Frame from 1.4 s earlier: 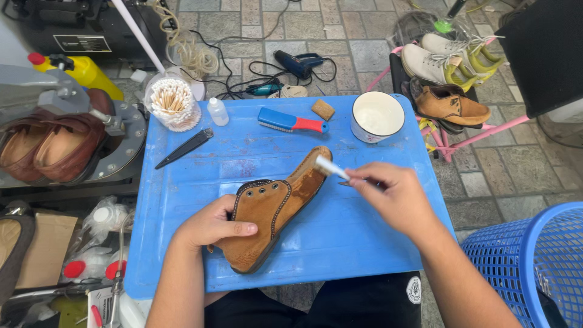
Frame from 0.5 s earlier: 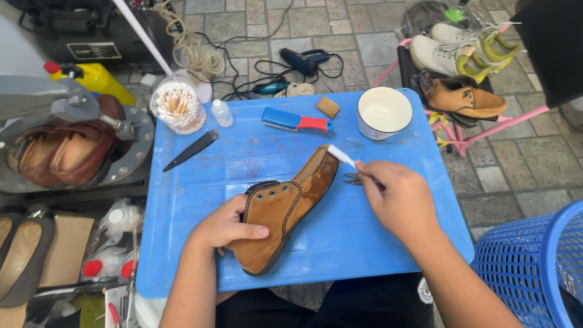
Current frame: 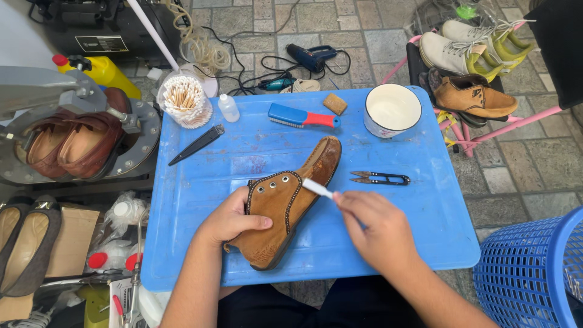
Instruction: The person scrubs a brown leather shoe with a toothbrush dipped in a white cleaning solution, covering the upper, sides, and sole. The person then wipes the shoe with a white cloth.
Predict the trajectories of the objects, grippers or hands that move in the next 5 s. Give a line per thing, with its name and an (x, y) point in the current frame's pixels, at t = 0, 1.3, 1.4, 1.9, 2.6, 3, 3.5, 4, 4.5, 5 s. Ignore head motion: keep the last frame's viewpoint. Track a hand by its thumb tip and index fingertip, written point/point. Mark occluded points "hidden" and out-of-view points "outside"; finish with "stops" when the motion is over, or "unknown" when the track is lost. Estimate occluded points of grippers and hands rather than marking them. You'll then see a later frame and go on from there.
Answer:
brown leather shoe: (286, 202) (287, 194) (287, 195) (289, 197) (292, 197) (290, 197) (288, 196) (285, 192) (279, 192) (268, 183)
white toothbrush: (335, 198) (322, 205) (341, 181) (331, 191) (395, 115) (360, 159) (344, 160) (316, 213) (335, 182) (407, 123)
left hand: (270, 222)/(279, 193) (270, 186)/(267, 189) (269, 187)/(267, 189) (273, 192)/(271, 189) (269, 193)/(266, 191) (269, 191)/(264, 191) (270, 190)/(260, 195) (263, 185)/(258, 189) (255, 182)/(251, 189) (235, 178)/(230, 183)
right hand: (342, 209)/(338, 198) (332, 217)/(325, 205) (348, 191)/(344, 182) (341, 206)/(333, 193) (407, 115)/(399, 114) (367, 169)/(364, 159) (351, 179)/(344, 166) (328, 218)/(323, 208) (337, 199)/(336, 190) (411, 129)/(413, 121)

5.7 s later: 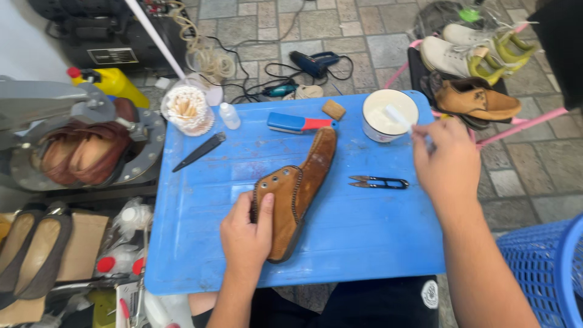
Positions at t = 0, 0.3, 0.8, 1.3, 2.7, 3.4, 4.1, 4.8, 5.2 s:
brown leather shoe: (291, 194) (295, 194) (284, 191) (284, 187) stops
white toothbrush: (411, 128) (409, 124) (408, 119) (406, 106) (297, 206) (299, 203) (310, 187) (314, 189) (330, 171)
left hand: (269, 196)/(261, 197) (265, 192)/(257, 192) (249, 188)/(246, 187) (249, 185)/(247, 181) (248, 181)/(249, 179) (247, 180)/(249, 181) (251, 183)/(250, 181) stops
right hand: (414, 137)/(417, 131) (415, 126)/(411, 124) (419, 122)/(414, 121) (412, 115)/(409, 109) (307, 222)/(300, 207) (312, 216)/(303, 205) (325, 201)/(316, 191) (329, 205)/(319, 193) (343, 183)/(336, 176)

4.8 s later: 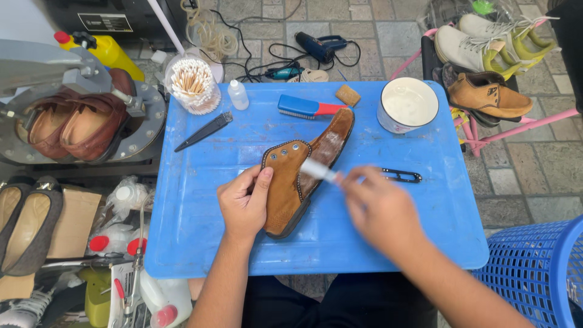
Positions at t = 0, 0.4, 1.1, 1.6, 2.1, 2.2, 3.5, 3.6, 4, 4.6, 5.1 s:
brown leather shoe: (302, 173) (304, 172) (304, 173) (303, 174) (305, 174) (303, 171) (297, 183) (308, 190) (324, 184) (323, 162) (317, 164)
white toothbrush: (334, 178) (353, 160) (358, 149) (369, 135) (382, 121) (363, 143) (427, 107) (433, 99) (424, 105) (433, 103) (432, 109)
left hand: (269, 169)/(268, 165) (270, 170)/(270, 167) (272, 171)/(271, 173) (270, 171)/(270, 171) (271, 172)/(270, 172) (269, 170)/(269, 170) (282, 219)/(281, 213) (316, 232)/(312, 225) (361, 293)/(350, 282) (281, 150)/(299, 113) (281, 174)/(281, 132)
right hand: (349, 195)/(339, 182) (365, 173)/(358, 166) (368, 163)/(363, 154) (380, 152)/(374, 142) (390, 133)/(384, 124) (376, 162)/(370, 152) (439, 114)/(434, 109) (442, 107)/(438, 102) (437, 106)/(433, 108) (444, 107)/(441, 110) (440, 114)/(442, 114)

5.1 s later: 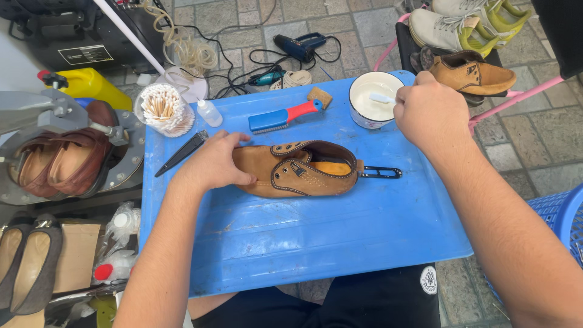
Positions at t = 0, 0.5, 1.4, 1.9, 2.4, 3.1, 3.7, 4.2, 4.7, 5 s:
brown leather shoe: (290, 169) (305, 198) (291, 198) (292, 198) (297, 202) (290, 205) stops
white toothbrush: (394, 101) (403, 97) (326, 210) (352, 179) (358, 168) (390, 104) (360, 184) (333, 203) (350, 190) (333, 205)
left hand: (251, 185)/(248, 143) (253, 211)/(239, 187) (254, 233)/(246, 204) (262, 236)/(248, 207) (289, 246)/(266, 202) (278, 209)/(278, 182) (286, 209)/(288, 180) stops
right hand: (402, 106)/(404, 105) (411, 109)/(408, 97) (334, 227)/(329, 212) (357, 191)/(355, 182) (365, 178)/(366, 175) (396, 113)/(394, 99) (365, 191)/(364, 179) (340, 215)/(336, 205) (355, 200)/(356, 192) (337, 215)/(335, 206)

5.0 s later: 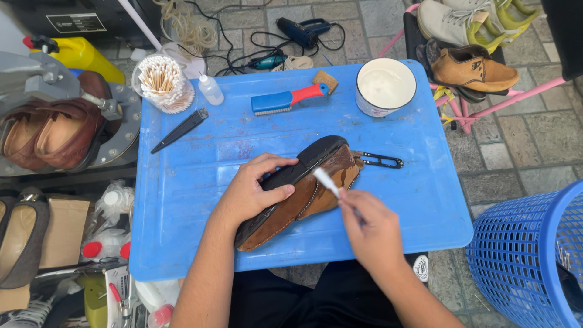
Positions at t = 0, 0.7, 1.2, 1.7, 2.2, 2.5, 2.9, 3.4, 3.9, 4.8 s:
brown leather shoe: (297, 190) (297, 189) (297, 188) (289, 176) (289, 163) (290, 169) (292, 177) (297, 181) (291, 177) (291, 172)
white toothbrush: (339, 193) (358, 178) (331, 208) (391, 156) (369, 149) (364, 163) (368, 169) (404, 92) (395, 126) (346, 186)
left hand: (292, 192)/(295, 164) (292, 191)/(295, 162) (290, 186)/(293, 161) (277, 161)/(289, 153) (254, 205)/(264, 209) (293, 206)/(298, 198) (295, 198)/(297, 197) (300, 200)/(309, 201) (295, 195)/(307, 189) (288, 197)/(306, 187)
right hand: (342, 203)/(341, 194) (358, 185)/(359, 177) (338, 218)/(337, 212) (364, 179)/(380, 155) (352, 163)/(356, 152) (354, 172)/(355, 161) (358, 184)/(362, 158) (416, 96)/(410, 95) (400, 139)/(399, 124) (348, 196)/(347, 188)

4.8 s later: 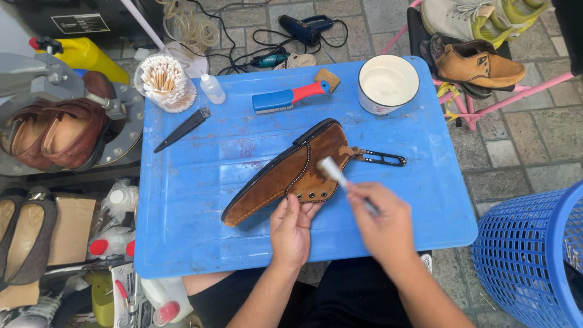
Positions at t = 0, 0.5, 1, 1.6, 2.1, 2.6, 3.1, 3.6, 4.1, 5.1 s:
white toothbrush: (349, 186) (334, 192) (324, 193) (406, 91) (346, 186) (323, 199) (330, 204) (314, 208) (328, 205) (399, 94)
left hand: (290, 196)/(309, 187) (310, 201)/(316, 188) (283, 195)/(306, 184) (284, 209)/(308, 188) (308, 227)/(314, 187) (308, 232)/(313, 189) (259, 216)/(309, 187) (257, 216)/(310, 186) (253, 218)/(310, 189) (300, 201)/(308, 189)
right hand: (352, 196)/(350, 188) (339, 205)/(338, 196) (332, 205)/(330, 198) (412, 100)/(408, 93) (354, 204)/(350, 187) (331, 217)/(326, 203) (336, 221)/(332, 208) (328, 227)/(319, 209) (342, 218)/(336, 208) (413, 101)/(404, 97)

